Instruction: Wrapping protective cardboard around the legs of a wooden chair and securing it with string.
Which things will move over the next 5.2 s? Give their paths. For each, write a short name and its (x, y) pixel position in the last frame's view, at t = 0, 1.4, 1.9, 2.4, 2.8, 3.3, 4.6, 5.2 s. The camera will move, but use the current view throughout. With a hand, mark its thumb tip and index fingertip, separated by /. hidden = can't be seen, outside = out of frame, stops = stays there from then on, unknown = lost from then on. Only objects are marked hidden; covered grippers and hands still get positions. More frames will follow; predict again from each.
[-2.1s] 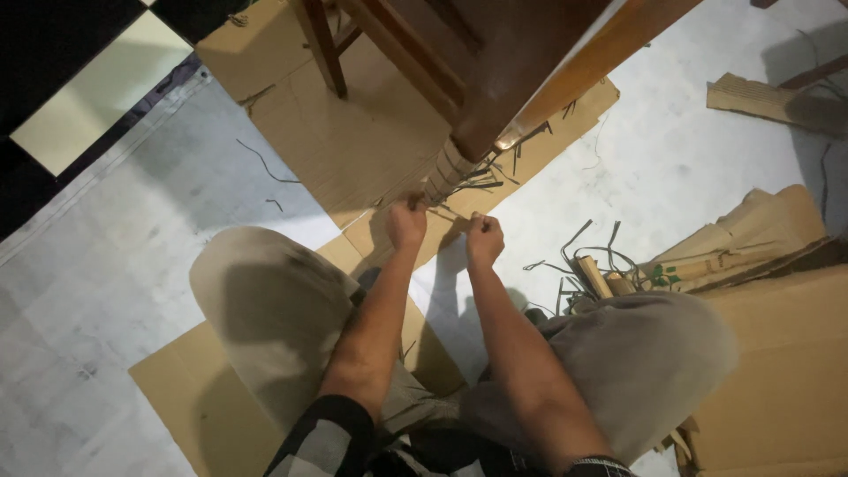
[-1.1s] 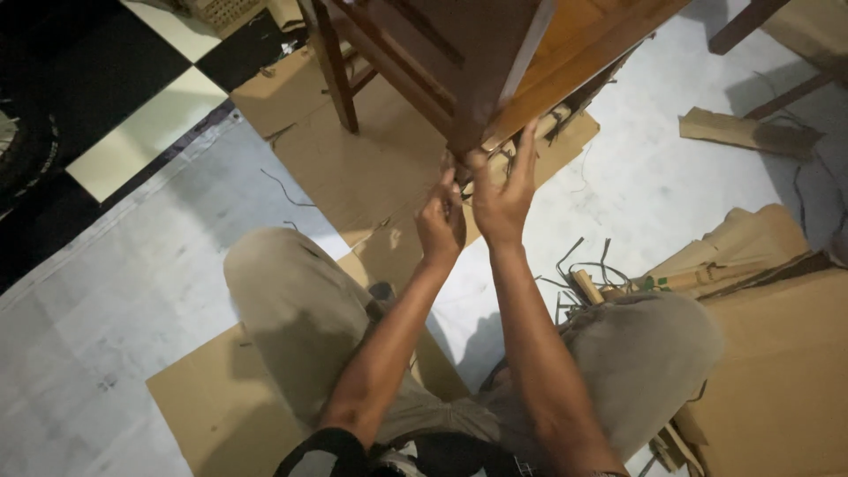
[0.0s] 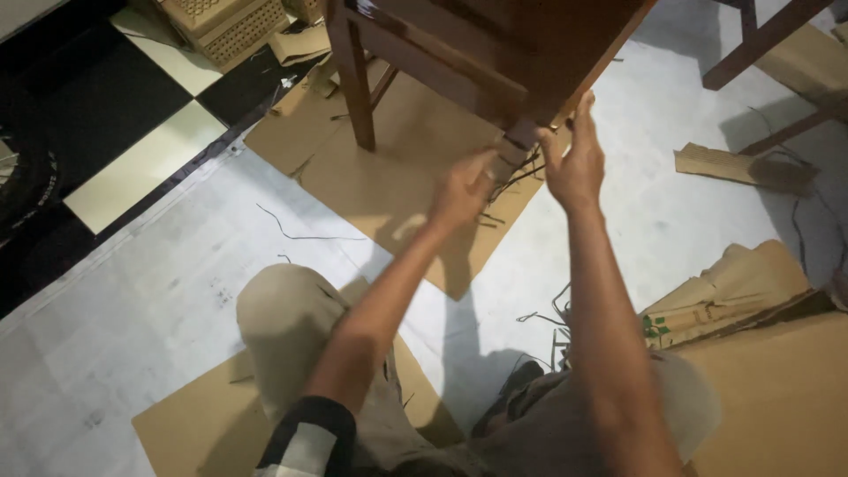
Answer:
wooden chair: (484, 53) (474, 58) (442, 66) (433, 81) (454, 90) (484, 102) (486, 115) (486, 115)
curled cardboard strip: hidden hidden hidden hidden hidden hidden (619, 369) (639, 369)
flat cardboard sheet: (411, 166) (410, 162) (404, 169) (403, 175) (419, 179) (461, 170) stops
left hand: (490, 176)/(495, 154) (358, 33)/(350, 25) (343, 81)/(317, 78) (337, 112)/(314, 115) (397, 155)/(380, 162) (482, 187)/(483, 175) (532, 320)/(535, 314) (545, 321)/(549, 316)
right hand: (538, 131)/(588, 91) (515, 148)/(577, 118) (519, 125)/(572, 91) (521, 122)/(570, 86) (575, 119)/(628, 81) (523, 189)/(530, 167) (605, 342)/(615, 338) (654, 348)/(653, 348)

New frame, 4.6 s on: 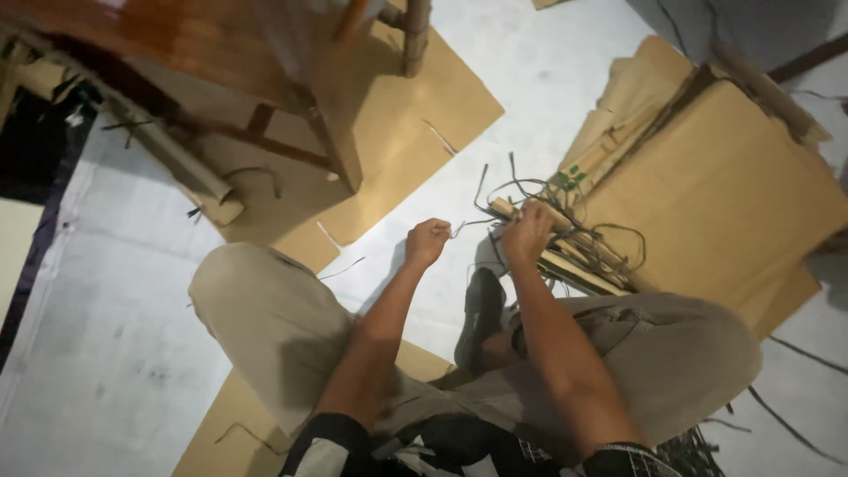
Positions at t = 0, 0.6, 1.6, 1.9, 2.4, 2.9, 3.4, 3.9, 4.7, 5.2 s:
curled cardboard strip: (543, 233) (555, 225) (351, 163) (329, 153) (330, 153) (340, 152) stops
dark string: hidden hidden hidden hidden hidden hidden (450, 244) (447, 246) (409, 219) (389, 201)
left hand: (449, 233)/(450, 226) (456, 229)/(459, 222) (350, 171)/(322, 154) (331, 165)/(313, 166) (332, 167)/(335, 174) (359, 205)/(356, 196) (424, 229)/(425, 226) (429, 243)/(430, 244) (394, 206)/(397, 209) (377, 197)/(379, 201)
right hand: (517, 217)/(523, 209) (552, 201)/(554, 201) (375, 133)/(361, 111) (339, 150)/(343, 113) (338, 154)/(344, 123) (374, 176)/(374, 167) (471, 227)/(470, 222) (468, 256)/(466, 254) (422, 234)/(424, 232) (399, 205)/(401, 209)

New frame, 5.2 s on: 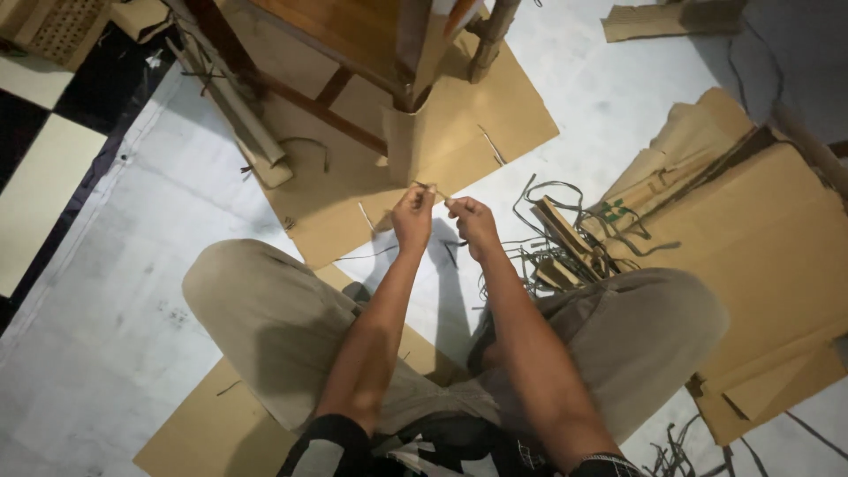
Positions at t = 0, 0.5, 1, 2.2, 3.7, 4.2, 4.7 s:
dark string: (443, 197) (453, 120) (434, 131) (400, 127) (401, 140) (407, 138) (407, 161)
left hand: (433, 191)/(433, 195) (420, 144)/(384, 133) (403, 150)/(398, 155) (376, 135)/(386, 141) (406, 145)/(407, 148) (406, 152)/(405, 151) (417, 171)/(410, 159)
right hand: (451, 203)/(451, 207) (456, 122)/(455, 125) (405, 138)/(413, 95) (403, 131)/(427, 109) (418, 138)/(416, 134) (416, 142)/(412, 142) (410, 148)/(406, 145)

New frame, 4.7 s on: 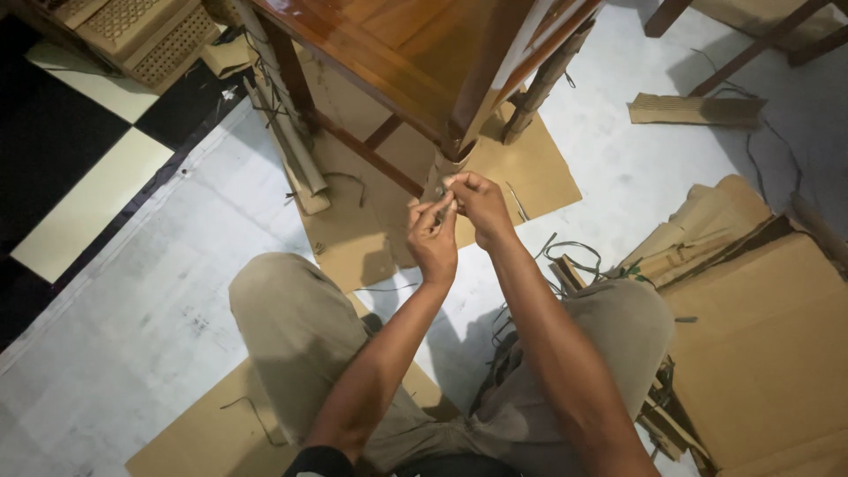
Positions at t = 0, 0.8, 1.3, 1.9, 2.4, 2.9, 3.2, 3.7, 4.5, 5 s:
dark string: (447, 196) (446, 193) (448, 188) (448, 185) (450, 179) (449, 177) (448, 173) stops
left hand: (456, 207)/(451, 194) (429, 199)/(428, 181) (434, 189)/(439, 189) (439, 183)/(443, 183) (442, 181)/(444, 184) (443, 182)/(440, 184) (442, 182)/(441, 184) (440, 181)/(435, 176) (441, 176)/(442, 176) (445, 183)/(442, 174)

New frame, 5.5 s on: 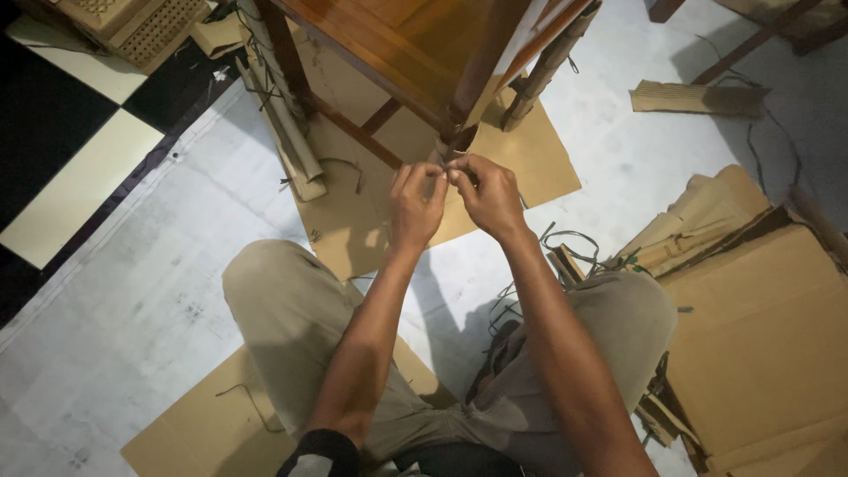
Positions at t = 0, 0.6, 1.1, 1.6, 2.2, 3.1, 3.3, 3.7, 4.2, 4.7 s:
left hand: (443, 177)/(440, 173) (427, 170)/(429, 169) (417, 154)/(416, 147) (426, 163)/(429, 162) (415, 158)/(414, 156) (419, 156)/(443, 156) (438, 165)/(449, 159) (442, 172)/(450, 163) stops
right hand: (456, 174)/(452, 167) (457, 168)/(456, 162) (467, 161)/(465, 158) (473, 157)/(473, 155) (463, 166)/(460, 165) (450, 169)/(448, 167) stops

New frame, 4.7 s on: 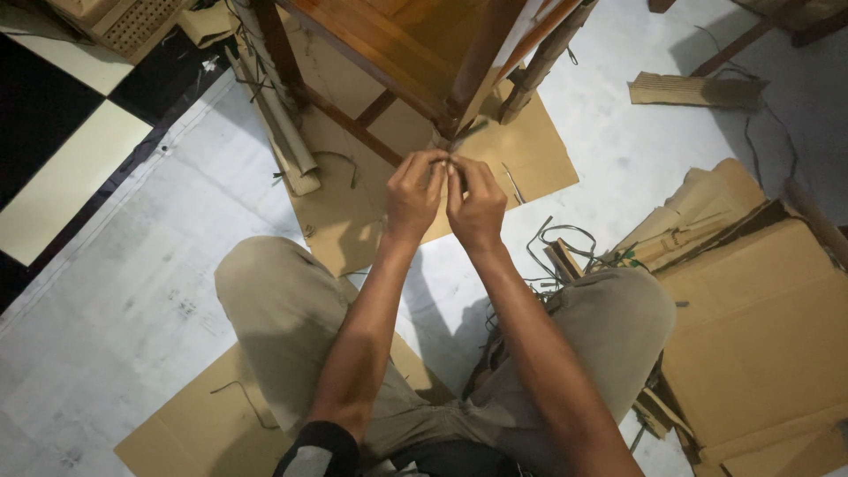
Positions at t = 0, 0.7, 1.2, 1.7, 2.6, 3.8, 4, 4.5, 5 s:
left hand: (440, 163)/(445, 159) (440, 161)/(444, 157) (441, 163)/(442, 159) (437, 161)/(437, 156) (421, 144)/(412, 143) (452, 152)/(436, 155) (459, 151)/(440, 157) (475, 206)/(468, 209) (470, 282)/(468, 275)
right hand: (453, 166)/(451, 159) (449, 167)/(446, 158) (452, 164)/(451, 160) (448, 167)/(446, 161) (452, 169)/(453, 163) (495, 159)/(499, 155) (494, 171)/(497, 169) (500, 265)/(507, 256) (537, 271)/(538, 273)

